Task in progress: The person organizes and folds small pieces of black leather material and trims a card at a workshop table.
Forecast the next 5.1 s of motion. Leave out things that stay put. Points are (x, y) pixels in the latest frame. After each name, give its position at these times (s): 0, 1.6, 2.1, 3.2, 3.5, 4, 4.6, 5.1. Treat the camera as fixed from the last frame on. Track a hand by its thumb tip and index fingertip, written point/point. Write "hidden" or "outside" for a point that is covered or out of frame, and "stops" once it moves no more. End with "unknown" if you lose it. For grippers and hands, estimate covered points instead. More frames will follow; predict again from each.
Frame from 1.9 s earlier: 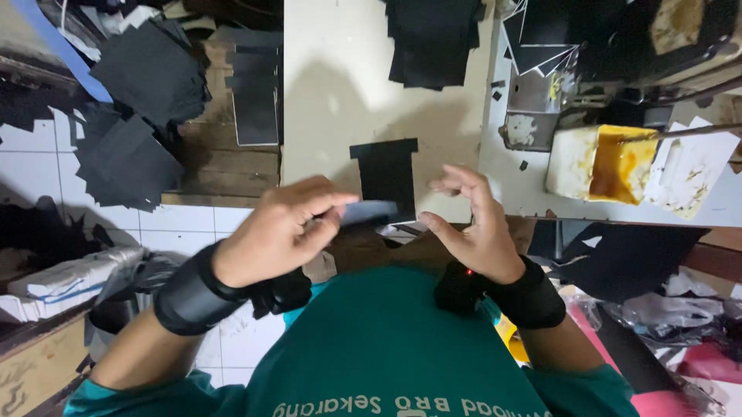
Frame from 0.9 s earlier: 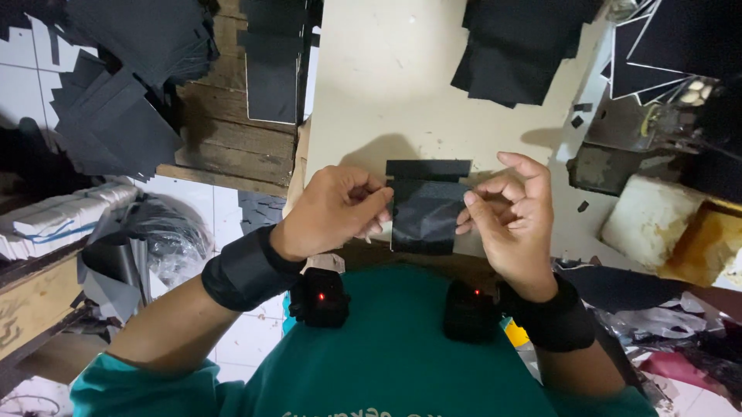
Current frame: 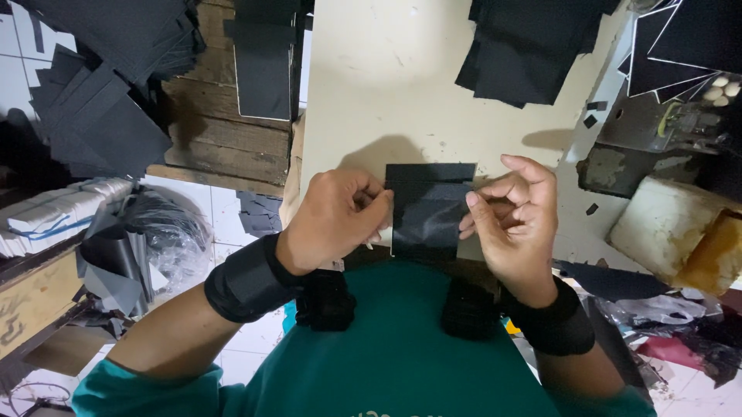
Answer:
left hand: (391, 197)/(385, 209) (392, 192)/(387, 206) (378, 199)/(367, 201) (380, 235)/(391, 185) (382, 219)/(394, 191) (398, 236)/(389, 184) (360, 276)/(396, 246) (370, 266)/(377, 246)
right hand: (470, 197)/(504, 155) (465, 188)/(485, 166) (470, 201)/(491, 187) (461, 214)/(461, 198) (457, 205)/(479, 171) (431, 240)/(467, 176) (442, 233)/(465, 191) (429, 249)/(425, 211)

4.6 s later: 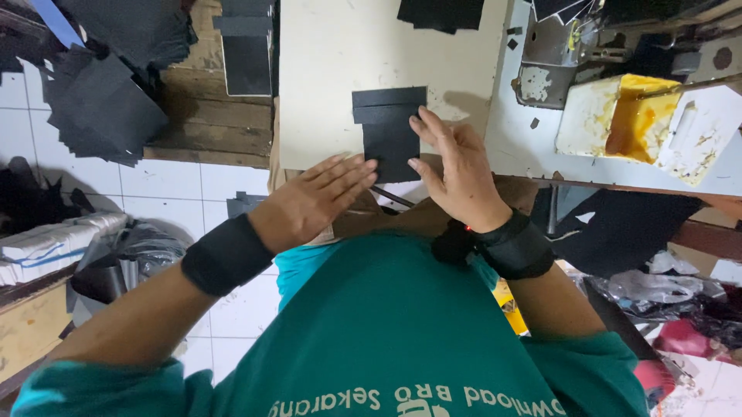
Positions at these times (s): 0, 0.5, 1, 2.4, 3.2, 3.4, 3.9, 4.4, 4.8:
black T-shaped card with white edges: (390, 132) (390, 132) (365, 93) (351, 93) (383, 87) (382, 86) (369, 81) (360, 82) (358, 89)
black T-shaped fabric pocket piece: (390, 142) (390, 142) (369, 110) (357, 115) (381, 112) (381, 112) (369, 104) (364, 108) (364, 117)
left hand: (342, 208)/(372, 173) (350, 192)/(354, 174) (332, 93)/(313, 105) (310, 100)/(307, 93) (295, 82)/(296, 56) (293, 88)/(293, 58) (306, 74)/(303, 60) (298, 75)/(297, 61) (299, 78)/(297, 84)
right hand: (413, 162)/(425, 107) (404, 184)/(394, 138) (414, 167)/(449, 107) (398, 66)/outside (441, 42)/outside (440, 45)/outside (425, 49)/outside (412, 50)/outside (409, 56)/outside

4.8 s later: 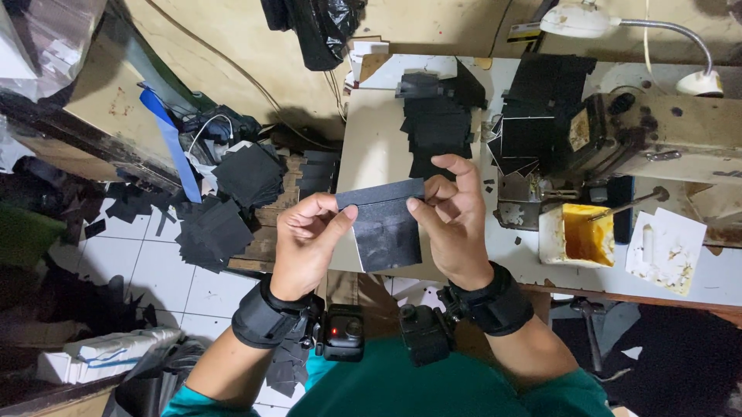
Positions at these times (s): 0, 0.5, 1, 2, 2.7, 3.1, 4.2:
black T-shaped card with white edges: (384, 220) (396, 237) (390, 244) (396, 238) (360, 254) (256, 235) (230, 232)
black T-shaped fabric pocket piece: (386, 234) (397, 248) (390, 250) (397, 244) (362, 262) (261, 239) (233, 234)
left hand: (352, 213)/(351, 216) (367, 227)/(371, 226) (367, 250)/(368, 224) (368, 287)/(384, 271) (348, 271)/(332, 265) (247, 254)/(227, 252) (320, 226)/(296, 214)
right hand: (410, 204)/(433, 162) (416, 222)/(432, 184) (413, 248)/(414, 208) (397, 271)/(411, 215) (375, 279)/(371, 237) (395, 271)/(396, 237) (437, 262)/(438, 249)

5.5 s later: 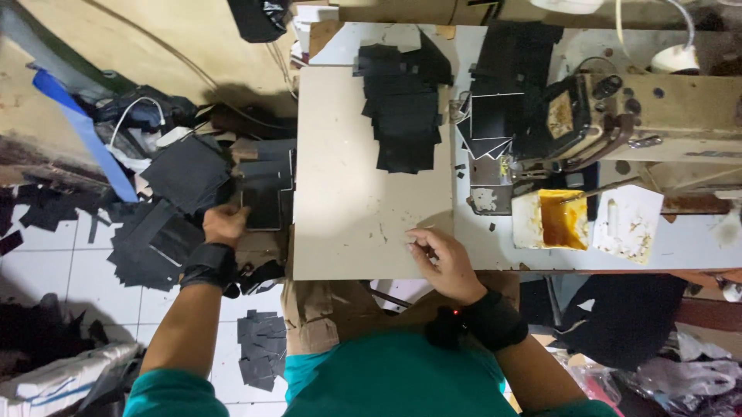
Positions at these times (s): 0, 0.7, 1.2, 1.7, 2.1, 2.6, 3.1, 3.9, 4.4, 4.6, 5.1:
black T-shaped card with white edges: (262, 197) (272, 202) (306, 220) (385, 226) (385, 226) (383, 228) (362, 246) (355, 234) stops
black T-shaped fabric pocket piece: hidden hidden hidden hidden (372, 68) (372, 71) (328, 163) (362, 292) (367, 269) (365, 266) (364, 261)
left hand: (248, 209)/(240, 212) (257, 212)/(256, 211) (282, 228)/(282, 229) (340, 154)/(335, 134) (351, 85)/(350, 81) (355, 87)/(355, 86) (301, 172)/(310, 157) (347, 266)/(349, 249) (335, 256)/(338, 259) (336, 252)/(336, 256) (337, 249)/(336, 255)
right hand: (410, 248)/(409, 234) (410, 249)/(410, 236) (408, 246)/(408, 230) (411, 256)/(411, 228) (409, 253)/(406, 231) (398, 268)/(397, 233) (383, 277)/(374, 246) (394, 265)/(405, 224) (395, 248)/(407, 213) (395, 245)/(407, 211) (393, 242)/(405, 208)

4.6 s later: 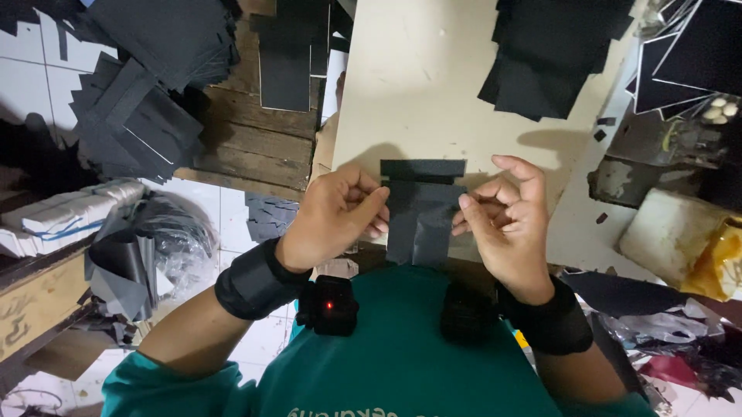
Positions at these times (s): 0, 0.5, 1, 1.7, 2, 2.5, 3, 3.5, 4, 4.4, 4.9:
left hand: (385, 196)/(383, 200) (387, 193)/(383, 198) (386, 190)/(382, 197) (387, 188)/(382, 193) (387, 188)/(381, 193) (387, 187)/(380, 192) (387, 187)/(382, 191) (368, 201)/(361, 199) (382, 232)/(390, 187) (387, 234)/(387, 184) (384, 231)/(387, 181)
right hand: (463, 200)/(495, 157) (462, 196)/(495, 153) (461, 195)/(494, 154) (458, 194)/(467, 167) (457, 192)/(463, 170) (456, 189)/(462, 168) (455, 189)/(462, 169) (460, 203)/(481, 189) (456, 216)/(459, 201) stops

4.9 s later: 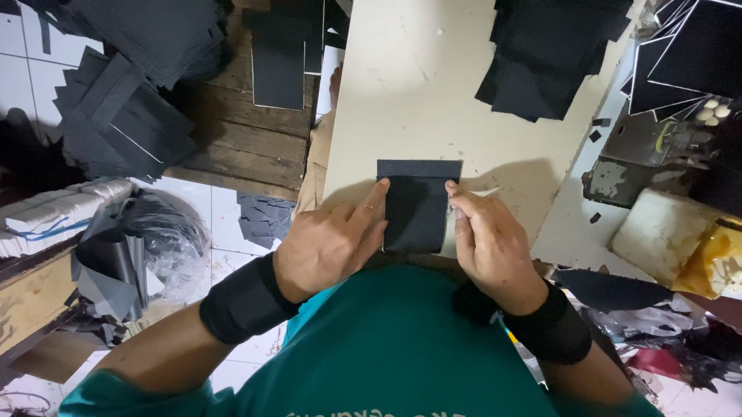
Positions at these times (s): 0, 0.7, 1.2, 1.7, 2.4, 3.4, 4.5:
black T-shaped card with white edges: (416, 203) (416, 203) (416, 203) (416, 203) (416, 203) (433, 184) (393, 241)
black T-shaped fabric pocket piece: (415, 214) (414, 220) (414, 218) (409, 211) (406, 206) (428, 201) (390, 273)
left hand: (381, 230)/(383, 180) (373, 229)/(384, 183) (376, 223)/(385, 186) (386, 236)/(386, 184) (379, 253)/(390, 206) (376, 228)/(382, 221) (324, 279)/(315, 277)
right hand: (455, 213)/(453, 198) (460, 214)/(464, 190) (448, 206)/(465, 179) (417, 246)/(450, 176) (416, 234)/(429, 190) (471, 208)/(563, 154) (440, 231)/(535, 141)

